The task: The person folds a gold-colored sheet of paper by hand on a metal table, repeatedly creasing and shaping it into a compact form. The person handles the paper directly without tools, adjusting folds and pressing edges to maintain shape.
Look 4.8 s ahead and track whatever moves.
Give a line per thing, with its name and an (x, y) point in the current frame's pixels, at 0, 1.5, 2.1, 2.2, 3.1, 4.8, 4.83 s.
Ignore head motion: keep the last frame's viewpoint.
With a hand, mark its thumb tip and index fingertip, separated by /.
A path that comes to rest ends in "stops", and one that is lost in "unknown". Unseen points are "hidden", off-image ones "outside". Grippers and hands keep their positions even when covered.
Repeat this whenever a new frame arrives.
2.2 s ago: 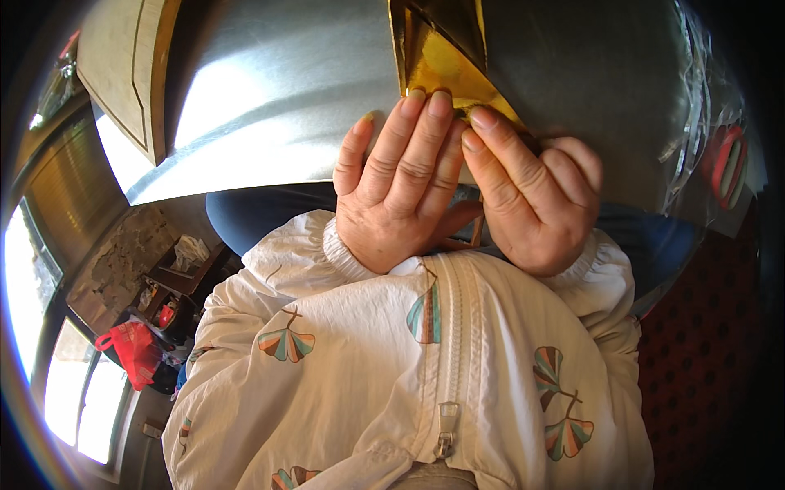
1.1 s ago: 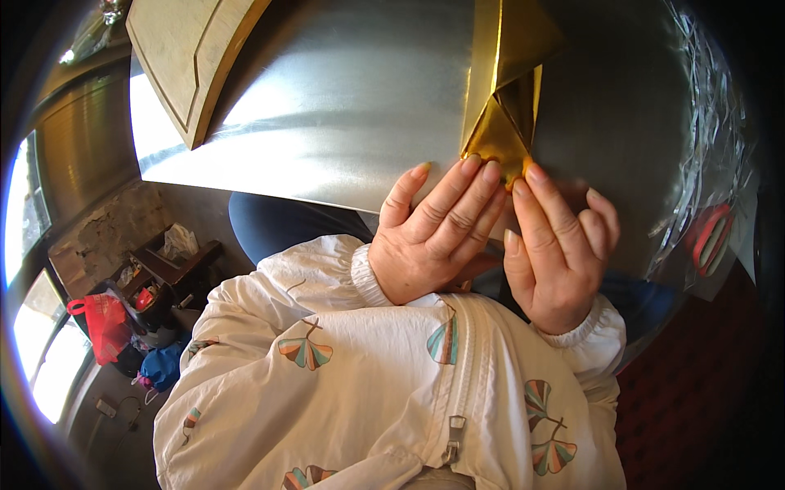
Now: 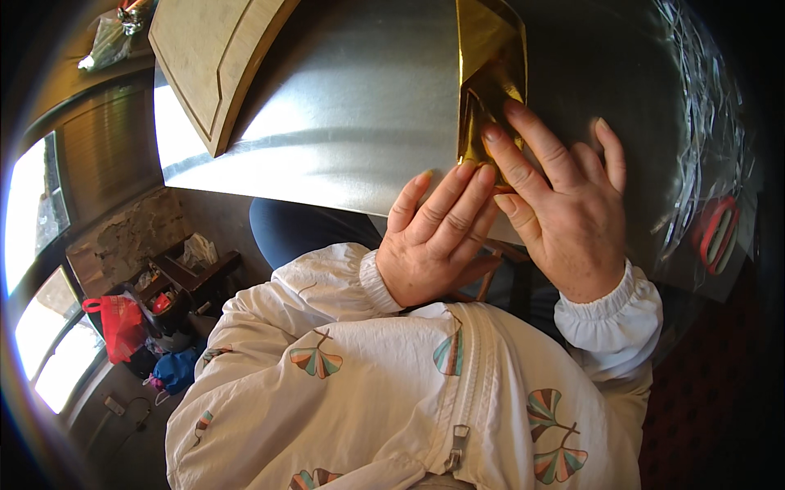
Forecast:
gold foil paper sheet: (492, 83) (491, 94) (492, 106) (496, 98) (499, 69) (493, 84) (488, 86)
left hand: (487, 255)/(491, 193) (492, 251)/(499, 186) (490, 248)/(499, 186) (489, 244)/(500, 185) (504, 241)/(509, 188) (492, 280)/(519, 220) (480, 272)/(503, 215)
right hand: (506, 190)/(492, 132) (530, 190)/(497, 135) (546, 168)/(501, 138) (539, 173)/(497, 140) (508, 158)/(494, 124) (531, 207)/(522, 162) (522, 203)/(514, 157)

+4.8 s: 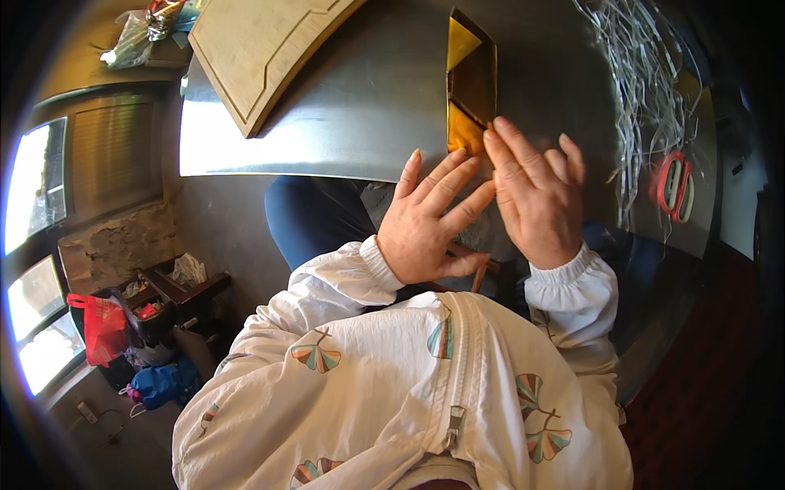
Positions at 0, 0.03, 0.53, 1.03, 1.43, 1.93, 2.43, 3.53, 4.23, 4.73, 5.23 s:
gold foil paper sheet: (471, 88) (467, 89) (476, 87) (476, 129) (445, 136) (484, 124) (485, 135) (479, 112) (483, 107) stops
left hand: (480, 251)/(497, 186) (469, 241)/(484, 181) (452, 125)/(448, 98) (442, 183)/(461, 163) (418, 95)/(429, 41) (467, 134)/(486, 91) (452, 201)/(490, 134) (452, 150)/(447, 96) (447, 148)/(453, 115) (449, 92)/(456, 33) (448, 148)/(449, 134)
right hand: (506, 179)/(494, 140) (498, 176)/(488, 138) (473, 159)/(476, 123) (486, 196)/(476, 149) (478, 167)/(488, 147) (481, 111)/(484, 109) (515, 194)/(504, 144) (500, 140)/(505, 144) (499, 129)/(508, 143) (499, 127)/(508, 142) (500, 125)/(517, 150)

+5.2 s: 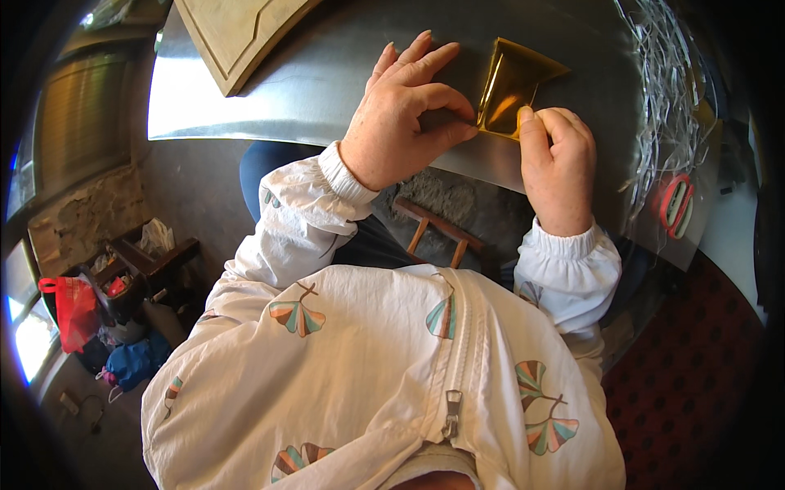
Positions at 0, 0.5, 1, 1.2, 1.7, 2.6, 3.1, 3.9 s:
gold foil paper sheet: (513, 88) (512, 86) (512, 89) (512, 89) (520, 86) (513, 100) (502, 105) (487, 118)
left hand: (462, 126)/(466, 112) (469, 127)/(468, 116) (466, 131)/(460, 124) (472, 133)/(481, 95) (493, 154)/(511, 99) (488, 228)/(530, 117) (478, 236)/(518, 127) (441, 205)/(483, 127)
right hand: (524, 112)/(537, 141) (526, 110)/(535, 139) (523, 115)/(529, 140) (524, 115)/(528, 138) (526, 111)/(527, 135) (563, 174)/(565, 146) (559, 116)/(546, 88) (506, 192)/(501, 166)

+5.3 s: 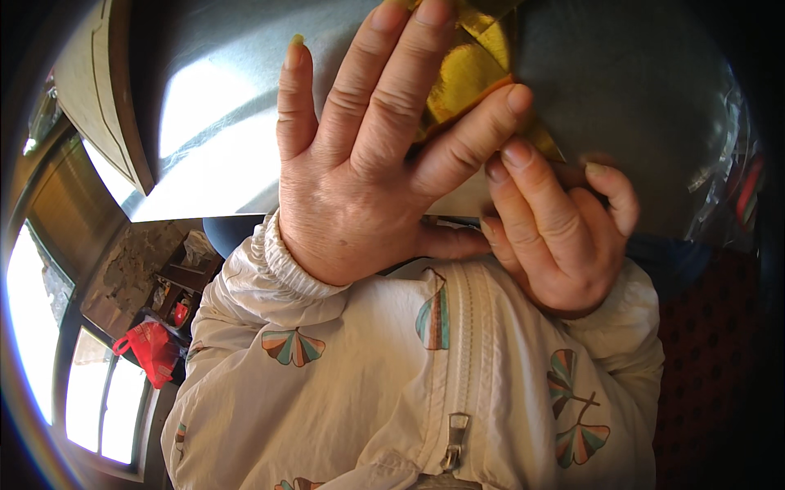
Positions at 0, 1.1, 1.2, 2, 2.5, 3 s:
gold foil paper sheet: (469, 71) (481, 58) (493, 41) (489, 13) (480, 16) (477, 24)
left hand: (452, 221)/(472, 89) (486, 232)/(523, 107) (473, 237)/(531, 111) (493, 204)/(520, 95) (486, 205)/(534, 103) (452, 202)/(470, 123)
right hand: (494, 210)/(493, 159) (552, 215)/(558, 177) (562, 232)/(585, 172) (487, 115)/(497, 15) (479, 142)/(482, 30) (482, 129)/(479, 31)

